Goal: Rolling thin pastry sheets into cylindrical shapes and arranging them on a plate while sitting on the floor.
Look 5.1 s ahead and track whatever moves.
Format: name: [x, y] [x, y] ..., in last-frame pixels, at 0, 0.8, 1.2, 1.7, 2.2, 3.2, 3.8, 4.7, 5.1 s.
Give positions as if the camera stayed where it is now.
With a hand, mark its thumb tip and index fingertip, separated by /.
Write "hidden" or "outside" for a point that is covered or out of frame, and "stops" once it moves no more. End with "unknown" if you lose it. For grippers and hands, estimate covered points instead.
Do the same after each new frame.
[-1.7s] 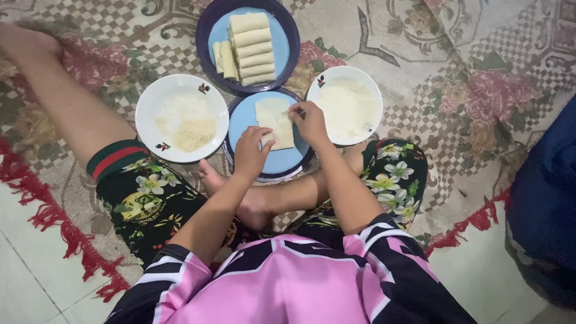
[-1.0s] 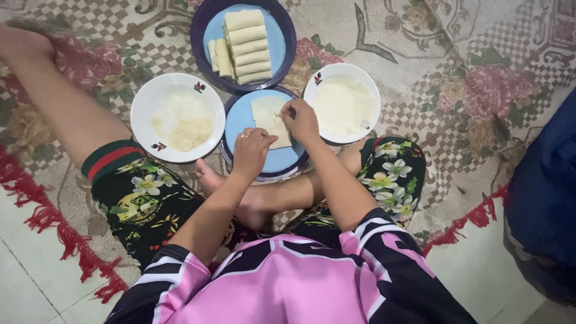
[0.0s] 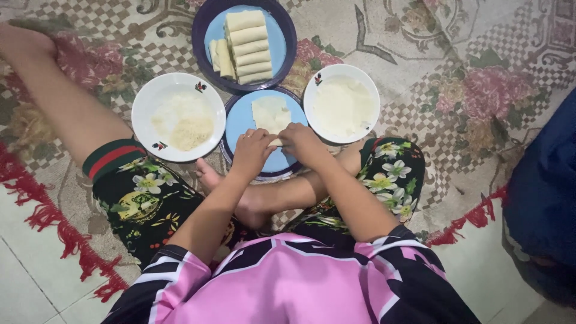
left hand: [275, 147]/[275, 138] [271, 147]/[274, 140] [271, 146]/[276, 138] [270, 143]/[275, 137] [270, 141]/[273, 137] [264, 134]/[263, 133] [264, 131]/[263, 132] [267, 150]/[264, 142] [262, 143]/[261, 142]
right hand: [287, 151]/[279, 138] [293, 113]/[293, 107] [285, 113]/[285, 110] [282, 117]/[278, 117] [286, 147]/[282, 136] [282, 135]/[282, 129] [282, 136]/[281, 132] [281, 142]/[282, 141] [281, 137]/[280, 133]

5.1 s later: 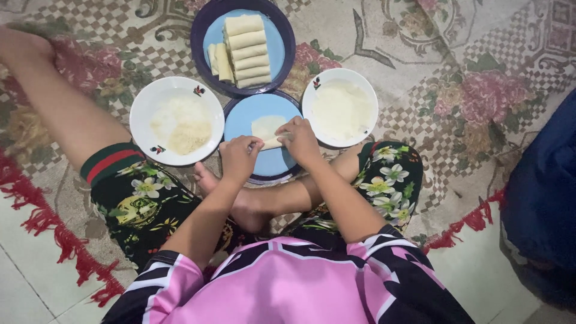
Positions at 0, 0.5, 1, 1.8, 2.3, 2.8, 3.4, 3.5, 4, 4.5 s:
left hand: [261, 145]/[259, 145] [270, 146]/[263, 143] [266, 148]/[259, 146] [264, 141]/[261, 141] [267, 150]/[259, 143] [262, 139]/[253, 130] [262, 144]/[256, 133] [262, 144]/[257, 137] [267, 147]/[261, 134] [262, 142]/[264, 142]
right hand: [280, 139]/[279, 135] [278, 149]/[277, 141] [276, 146]/[276, 142] [272, 148]/[271, 141] [272, 147]/[271, 138] [271, 139]/[275, 120] [273, 142]/[275, 137] [272, 142]/[274, 138] [272, 139]/[272, 136] [272, 134]/[273, 123]

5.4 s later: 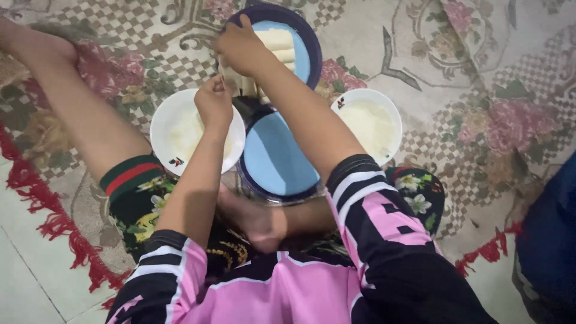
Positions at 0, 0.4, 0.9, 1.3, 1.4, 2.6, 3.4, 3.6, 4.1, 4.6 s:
thin pastry sheet: [229, 76] [238, 72] [238, 78] hidden hidden [241, 74] stops
thin pastry sheet: [368, 129] [368, 129] [368, 129] [368, 129] [368, 129] [372, 126] [368, 129] [336, 125] [296, 153] [287, 145]
left hand: [224, 85]/[223, 77] [228, 81]/[233, 75] [236, 83]/[238, 82] [238, 85]/[237, 86] [239, 85]/[237, 86] [342, 163]/[346, 145] [337, 153]/[343, 139] [328, 138]/[324, 136] [275, 160]/[269, 154] [277, 184]/[277, 175]
right hand: [227, 57]/[223, 52] [237, 41]/[241, 45] [233, 48]/[235, 53] [234, 51]/[238, 57] [237, 54]/[242, 63] [352, 158]/[352, 154] [351, 148]/[349, 143] [340, 140]/[341, 134] [324, 157]/[322, 157] [331, 159]/[321, 153]

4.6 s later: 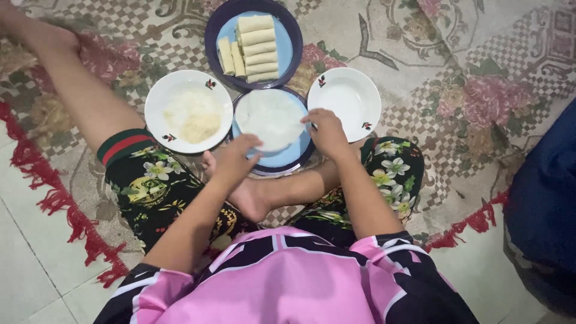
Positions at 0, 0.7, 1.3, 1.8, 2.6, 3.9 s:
left hand: [260, 154]/[260, 145] [261, 161]/[258, 141] [258, 154]/[256, 140] [194, 144]/[174, 118] [187, 132]/[187, 119] [196, 139]/[187, 121]
right hand: [311, 129]/[301, 123] [289, 152]/[287, 129] [285, 156]/[286, 134] [226, 131]/[214, 119] [205, 128]/[193, 122] [207, 131]/[193, 122]

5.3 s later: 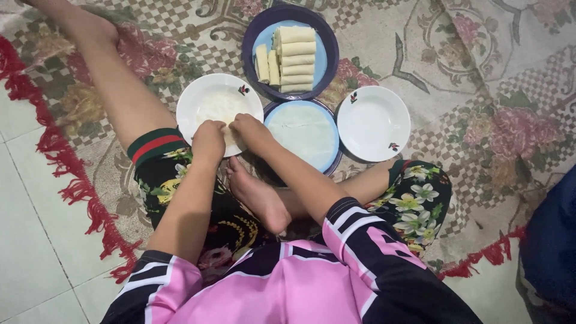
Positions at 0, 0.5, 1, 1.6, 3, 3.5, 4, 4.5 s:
pinch of pale filling: [229, 134] [227, 124] [281, 135] [306, 155] stops
left hand: [221, 132]/[224, 127] [225, 124]/[223, 121] [279, 136]/[275, 132] [303, 158]/[303, 146] [302, 159]/[301, 153] [262, 140]/[259, 128] [228, 142]/[225, 130] [225, 133]/[225, 131]
right hand: [239, 133]/[233, 129] [232, 122]/[231, 119] [282, 134]/[281, 130] [308, 153]/[306, 150] [311, 160]/[310, 153] [299, 144]/[298, 133] [242, 140]/[236, 137] [236, 132]/[235, 130]

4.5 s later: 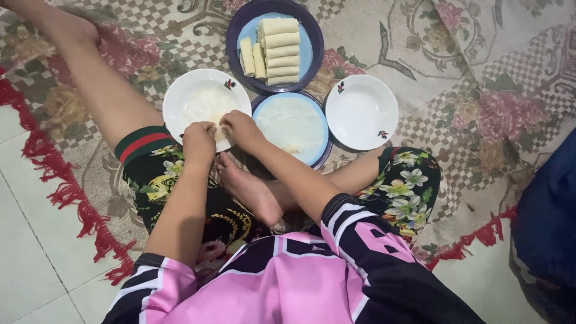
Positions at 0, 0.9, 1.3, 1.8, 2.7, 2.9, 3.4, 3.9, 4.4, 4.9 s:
pinch of pale filling: [219, 133] [285, 130] [296, 143] [297, 147] [296, 150] [296, 148] [298, 149] [295, 149] stops
left hand: [213, 128]/[212, 127] [287, 130]/[282, 127] [295, 142]/[293, 139] [291, 145]/[291, 144] [294, 157]/[298, 146] [295, 157]/[296, 137] [292, 157]/[291, 143] [291, 156]/[295, 141] [290, 159]/[290, 147] [288, 158]/[289, 143]
right hand: [223, 126]/[223, 125] [286, 126]/[286, 124] [300, 142]/[298, 140] [305, 149]/[300, 143] [301, 157]/[297, 144] [304, 155]/[300, 139] [311, 151]/[307, 145] [302, 157]/[299, 146] stops

